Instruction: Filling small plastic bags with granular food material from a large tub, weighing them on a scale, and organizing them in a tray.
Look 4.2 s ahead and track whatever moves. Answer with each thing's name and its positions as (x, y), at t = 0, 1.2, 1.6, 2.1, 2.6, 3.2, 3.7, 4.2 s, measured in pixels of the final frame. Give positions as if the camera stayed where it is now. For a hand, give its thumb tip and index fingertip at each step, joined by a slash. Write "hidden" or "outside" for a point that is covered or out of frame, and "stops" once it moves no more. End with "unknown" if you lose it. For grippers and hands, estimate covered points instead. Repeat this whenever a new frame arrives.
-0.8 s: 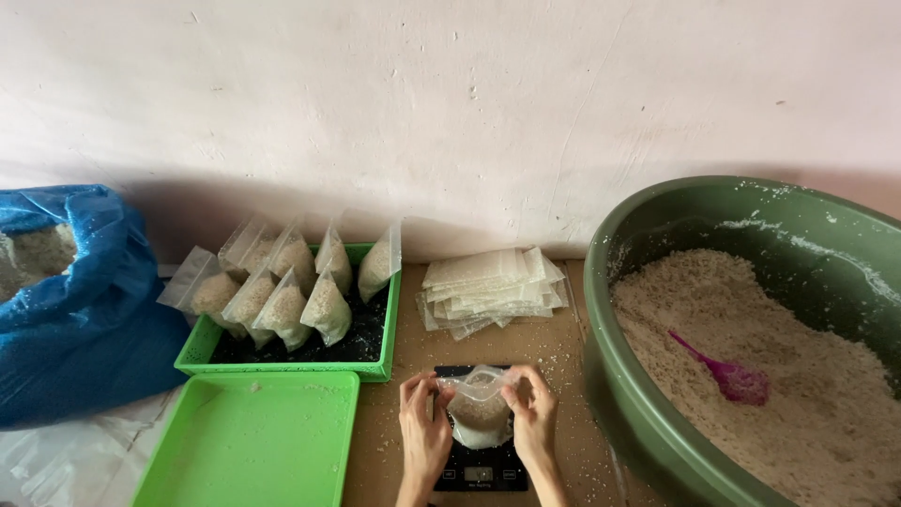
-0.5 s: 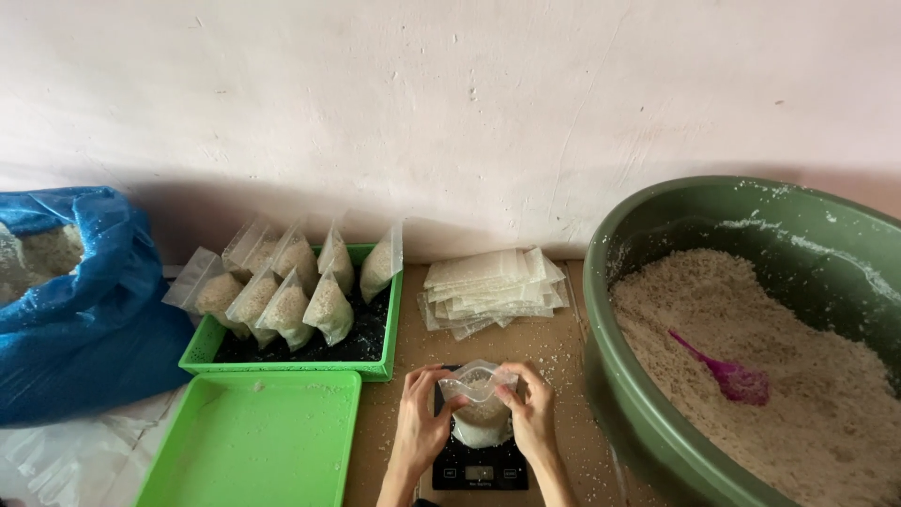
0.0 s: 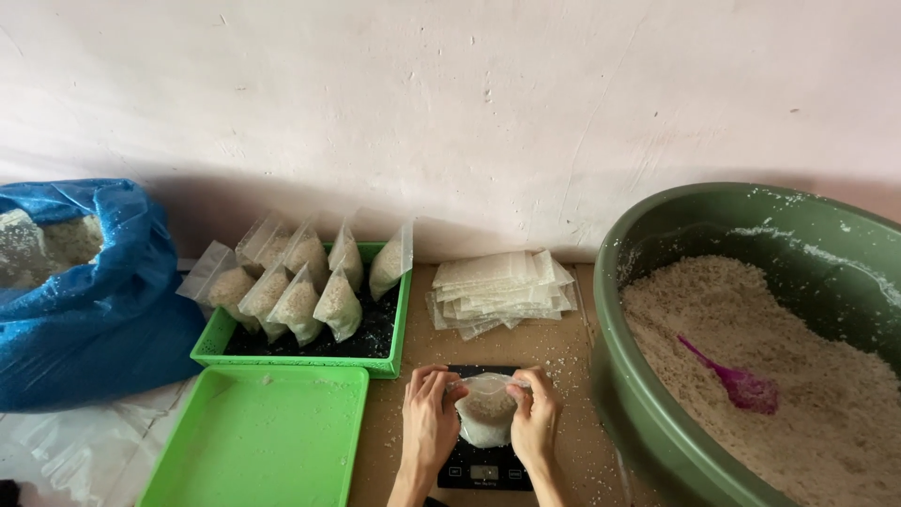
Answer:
small clear zip bag of white grains: (486, 411) (490, 420) (492, 419) (491, 421) (489, 417) (492, 415) (382, 312) (369, 300)
left hand: (461, 387)/(459, 387) (477, 392)/(480, 393) (468, 390)/(483, 395) (465, 393)/(483, 397) (469, 389)/(463, 386) (473, 383)/(471, 391) (370, 279)/(365, 291) (350, 285)/(350, 292)
right hand: (516, 385)/(514, 381) (496, 390)/(500, 389) (500, 395)/(503, 385) (501, 398)/(494, 393) (509, 387)/(509, 387) (541, 397)/(540, 390) (523, 406)/(521, 402) (524, 410)/(518, 402)

